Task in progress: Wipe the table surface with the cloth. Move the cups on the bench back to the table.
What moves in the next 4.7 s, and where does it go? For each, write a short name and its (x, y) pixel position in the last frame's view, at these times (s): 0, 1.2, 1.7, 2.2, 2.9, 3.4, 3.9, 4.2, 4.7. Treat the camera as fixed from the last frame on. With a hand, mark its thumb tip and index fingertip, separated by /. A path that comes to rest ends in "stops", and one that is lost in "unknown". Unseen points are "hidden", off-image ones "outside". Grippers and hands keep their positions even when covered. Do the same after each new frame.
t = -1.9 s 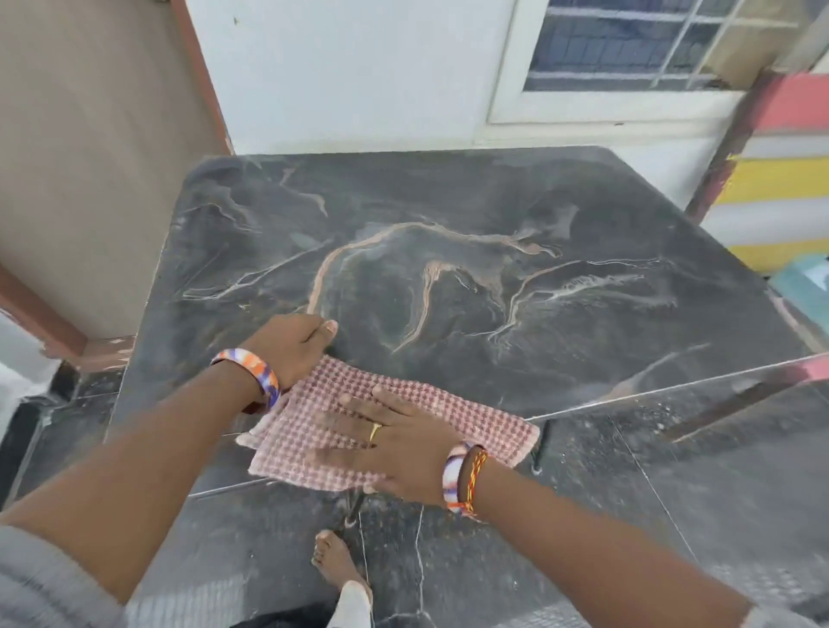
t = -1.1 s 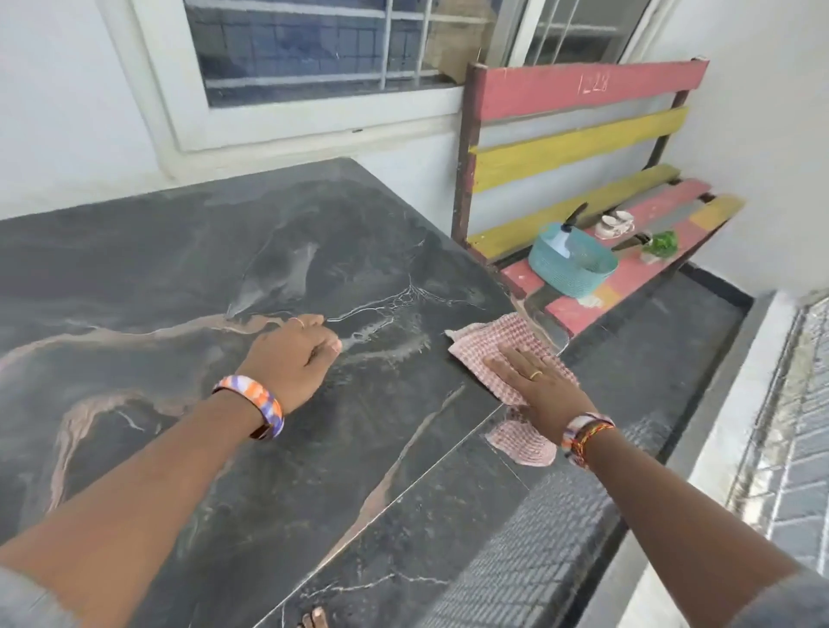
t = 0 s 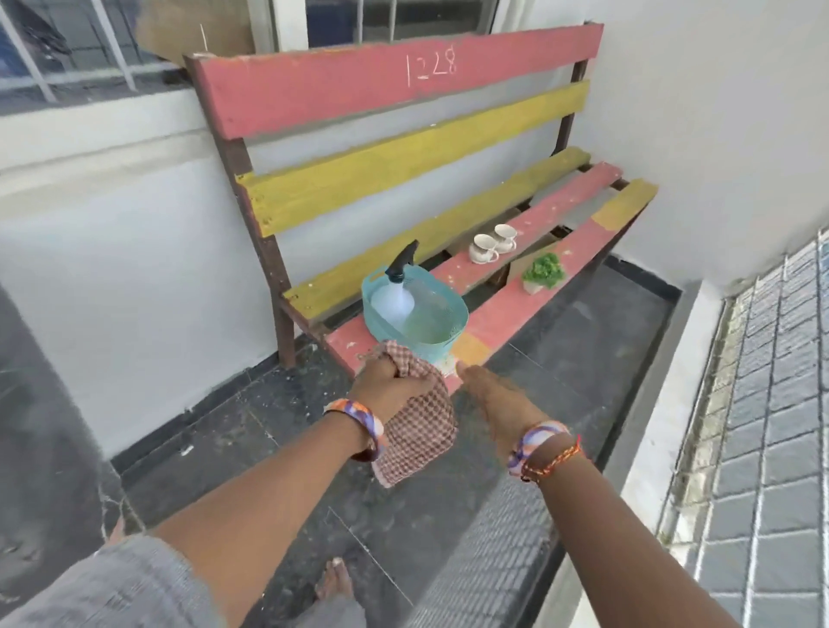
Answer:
red and white checkered cloth: (414, 421) (438, 320) (416, 319) (425, 318) stops
white ceramic cup: (483, 249) (483, 249) (483, 249) (483, 249) (483, 249) (483, 249) (483, 248) (482, 230) (518, 184)
white ceramic cup: (504, 238) (504, 238) (504, 238) (504, 238) (504, 238) (504, 238) (501, 238) (503, 225) (555, 172)
left hand: (437, 379)/(429, 374) (425, 313)/(388, 307) unknown
right hand: (453, 360)/(452, 368) (444, 297)/(448, 285) (432, 320)/(436, 328) (480, 286)/(460, 290) (595, 277)/(581, 282) (542, 238)/(529, 232) (502, 243)/(495, 228) (500, 226)/(500, 217) (577, 159)/(526, 177)

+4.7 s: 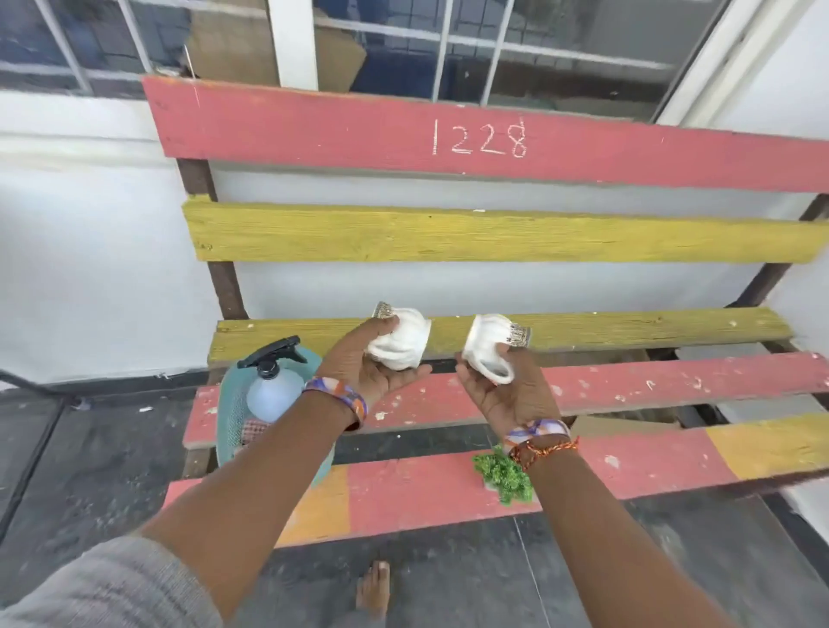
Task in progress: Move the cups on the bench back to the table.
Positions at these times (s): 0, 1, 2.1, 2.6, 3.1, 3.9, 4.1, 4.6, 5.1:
white ceramic cup: (399, 337) outside outside outside outside outside outside outside outside
white ceramic cup: (495, 346) outside outside outside outside outside outside outside outside
left hand: (401, 319)/(405, 325) outside outside outside outside outside outside outside outside
right hand: (502, 348)/(481, 328) outside outside outside outside outside outside outside outside

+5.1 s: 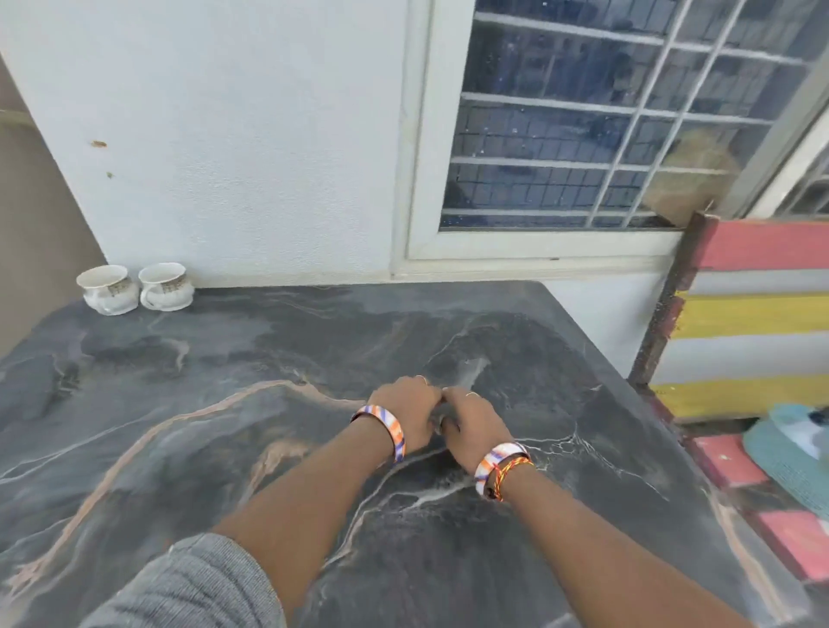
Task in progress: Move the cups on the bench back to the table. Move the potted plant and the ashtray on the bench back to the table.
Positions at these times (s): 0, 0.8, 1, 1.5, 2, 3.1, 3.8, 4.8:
small green potted plant: hidden outside outside outside outside outside (807, 323) (482, 310)
clear glass ashtray: hidden hidden hidden outside outside outside (789, 331) (540, 319)
left hand: (426, 412)/(431, 397) outside outside outside outside outside outside/(761, 343) (495, 328)/(460, 313)
right hand: (448, 417)/(430, 403) outside outside outside outside outside (828, 338)/(812, 349) (548, 342)/(555, 313)

